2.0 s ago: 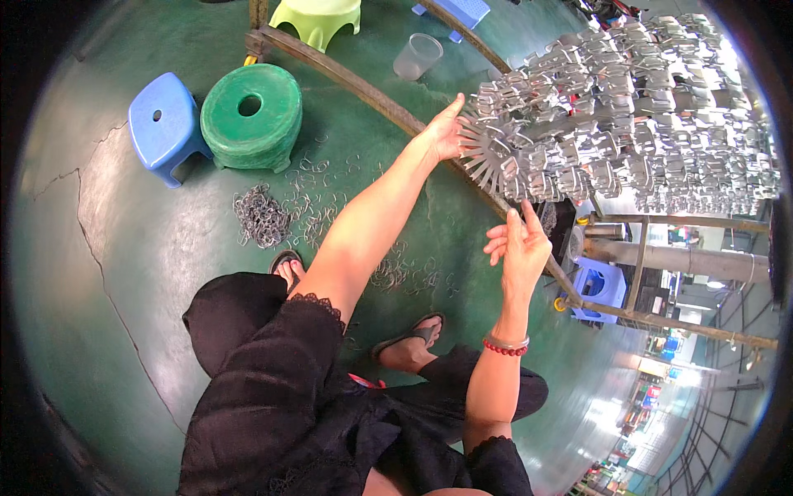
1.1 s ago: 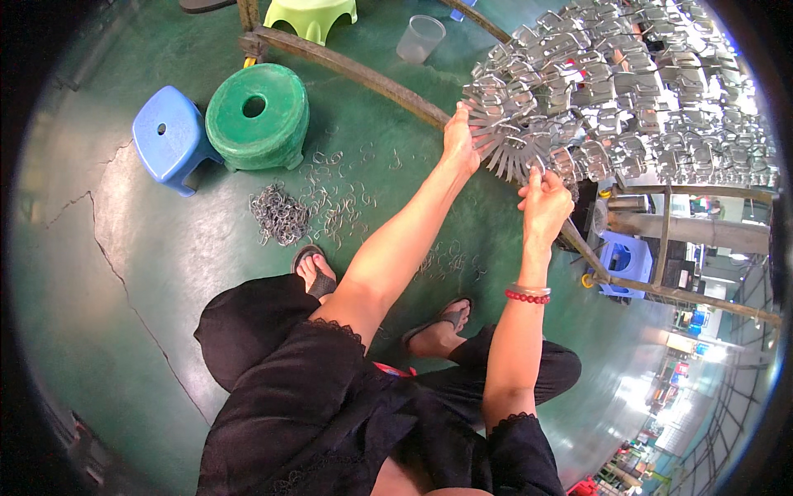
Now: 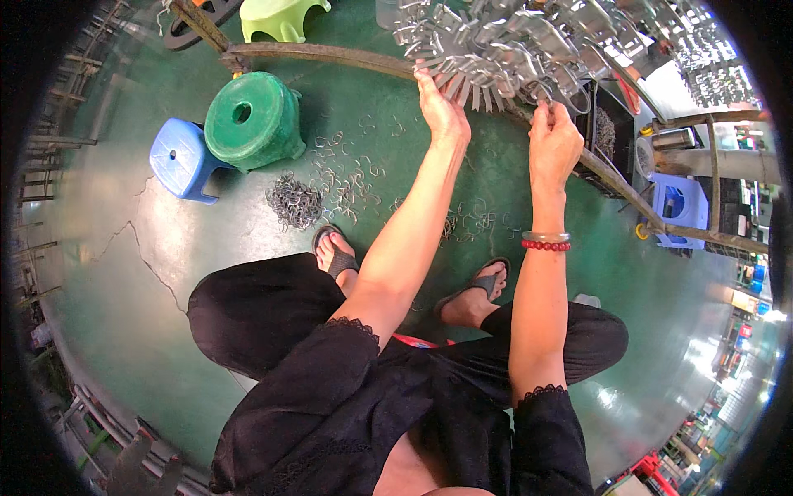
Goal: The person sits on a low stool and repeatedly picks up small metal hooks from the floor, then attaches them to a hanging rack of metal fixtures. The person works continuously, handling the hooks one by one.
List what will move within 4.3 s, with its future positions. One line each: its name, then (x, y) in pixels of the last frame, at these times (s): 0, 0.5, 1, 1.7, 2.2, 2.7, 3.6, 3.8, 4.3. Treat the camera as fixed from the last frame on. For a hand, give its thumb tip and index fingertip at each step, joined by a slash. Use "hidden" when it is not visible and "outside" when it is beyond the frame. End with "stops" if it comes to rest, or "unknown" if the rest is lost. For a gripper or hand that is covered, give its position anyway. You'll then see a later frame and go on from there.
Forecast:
hanging rack of metal fixtures: (520, 43) (513, 66) (505, 91) (503, 65) hidden hidden (532, 19) (527, 26) (534, 29)
left hand: (414, 74)/(420, 61) (426, 60)/(445, 67) (420, 195)/(415, 192) (415, 190)/(414, 185) (420, 213)/(420, 207) (395, 302)/(395, 297) (523, 122)/(525, 118) (534, 128)/(536, 124) (527, 138)/(530, 136)

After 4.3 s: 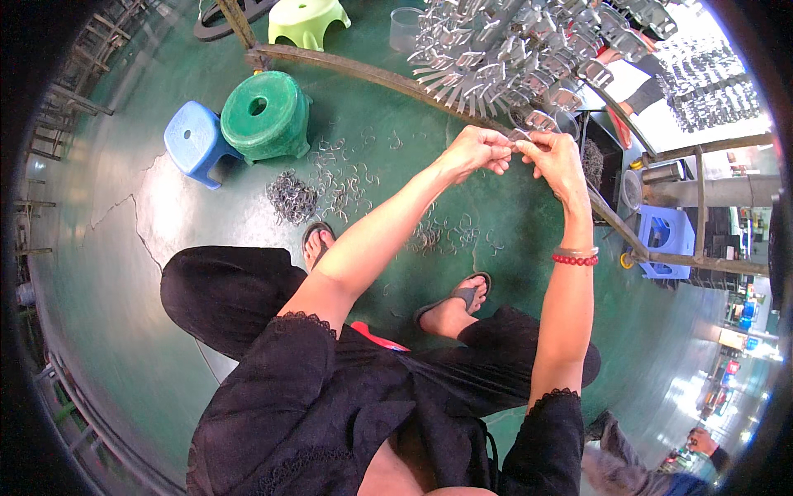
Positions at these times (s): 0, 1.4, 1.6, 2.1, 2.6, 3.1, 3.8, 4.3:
hanging rack of metal fixtures: (520, 52) (532, 27) (535, 27) (525, 31) (524, 18) outside (515, 18) (525, 7)
small metal hook: (514, 144) (503, 112) (503, 116) (502, 119) hidden hidden hidden hidden
left hand: (510, 150)/(513, 149) (485, 108)/(491, 110) (482, 111)/(489, 111) (484, 110)/(489, 110) (481, 109)/(487, 110) (476, 107)/(481, 107) (459, 147)/(465, 138) (468, 126)/(481, 139)
right hand: (524, 142)/(524, 140) (517, 106)/(525, 111) (513, 106)/(520, 112) (509, 104)/(516, 113) (511, 109)/(517, 110) (528, 96)/(530, 96) (488, 107)/(496, 98) (504, 118)/(499, 117)

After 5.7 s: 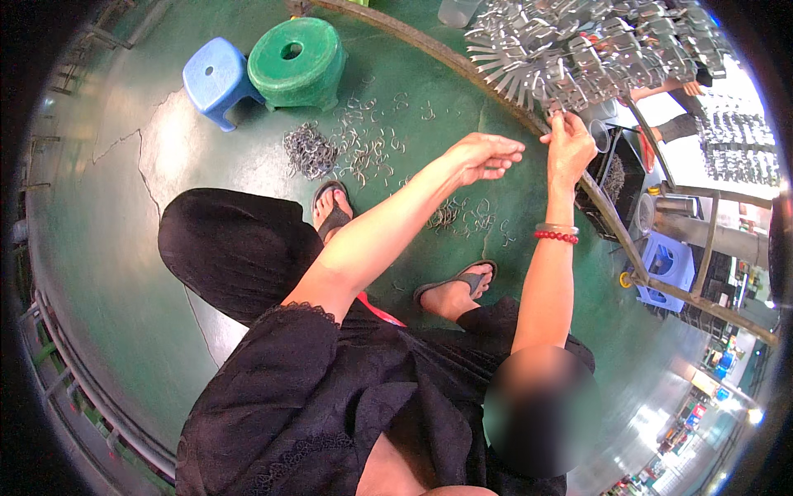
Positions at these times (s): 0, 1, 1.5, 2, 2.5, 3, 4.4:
hanging rack of metal fixtures: (595, 50) hidden hidden hidden (579, 53) (585, 53) (602, 37)
small metal hook: hidden hidden hidden hidden (525, 118) (541, 124) (537, 97)
left hand: (514, 145)/(520, 148) (412, 173)/(411, 168) (404, 244)/(401, 235) (393, 265)/(394, 259) (518, 122)/(518, 120) (535, 124)/(534, 126) (532, 88)/(532, 91)

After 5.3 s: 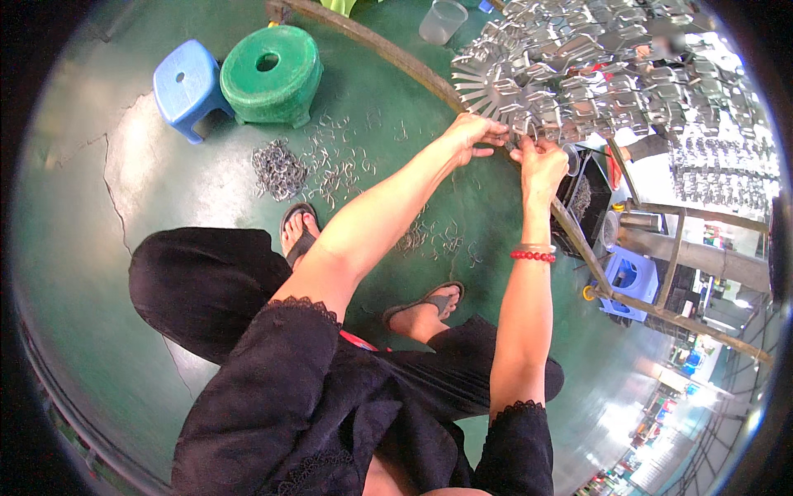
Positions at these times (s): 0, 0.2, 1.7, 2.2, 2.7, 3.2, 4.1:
hanging rack of metal fixtures: (595, 68) (597, 64) (588, 65) (594, 49) (626, 29) (623, 8) (665, 10)
left hand: (503, 128)/(506, 130) (502, 131)/(505, 131) (499, 131)/(498, 121) (492, 129)/(498, 133) (490, 133)/(495, 134) (484, 132)/(485, 133) unknown
right hand: (526, 138)/(527, 144) (528, 142)/(528, 145) (529, 160)/(534, 147) (509, 124)/(521, 122) (509, 135)/(511, 134) (508, 147)/(514, 135) (508, 138)/(513, 130)

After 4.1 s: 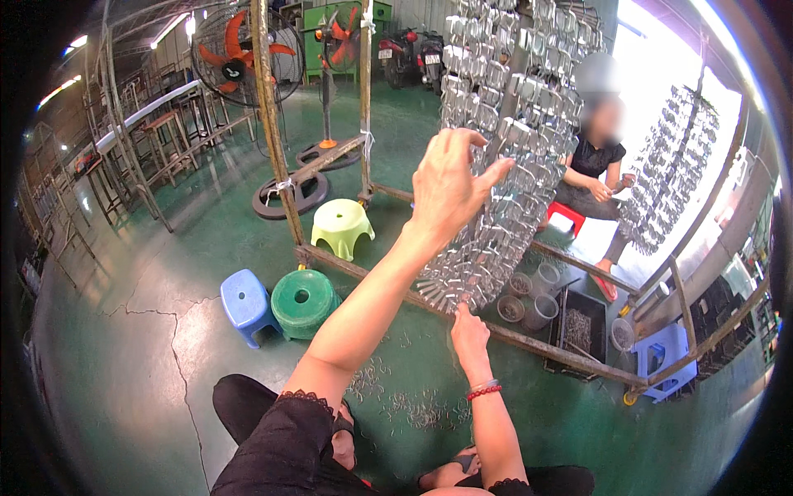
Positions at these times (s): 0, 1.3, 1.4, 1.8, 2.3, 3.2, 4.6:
hanging rack of metal fixtures: (511, 143) (505, 141) (503, 146) (472, 234) (481, 231) (482, 240) hidden
left hand: (504, 166)/(476, 146) (491, 116)/(473, 112) (492, 117)/(473, 113) (476, 111)/(464, 107) (450, 322)/(458, 340) (459, 323)/(468, 322) (385, 419)/(383, 416)

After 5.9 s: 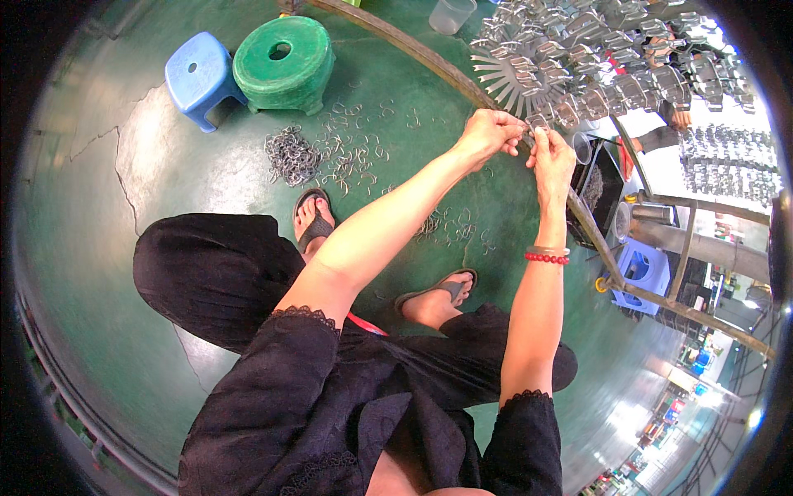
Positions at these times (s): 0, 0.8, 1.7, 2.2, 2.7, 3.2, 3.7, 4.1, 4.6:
hanging rack of metal fixtures: (595, 60) (588, 60) (608, 53) (609, 48) (617, 50) (599, 53) (602, 58) (600, 41) (608, 46)
left hand: (522, 130)/(524, 131) (505, 116)/(508, 124) (518, 107)/(519, 114) (516, 111)/(519, 116) (512, 112)/(516, 116) (506, 109)/(509, 111) (501, 111)/(500, 108) (495, 105)/(495, 103) (457, 76)/(467, 89)
right hand: (538, 130)/(533, 144) (533, 129)/(534, 132) (537, 123)/(540, 128) (533, 122)/(534, 128) (531, 119)/(530, 131) (533, 134)/(537, 128) (521, 151)/(519, 145) (528, 144)/(524, 137) (519, 147)/(522, 132)

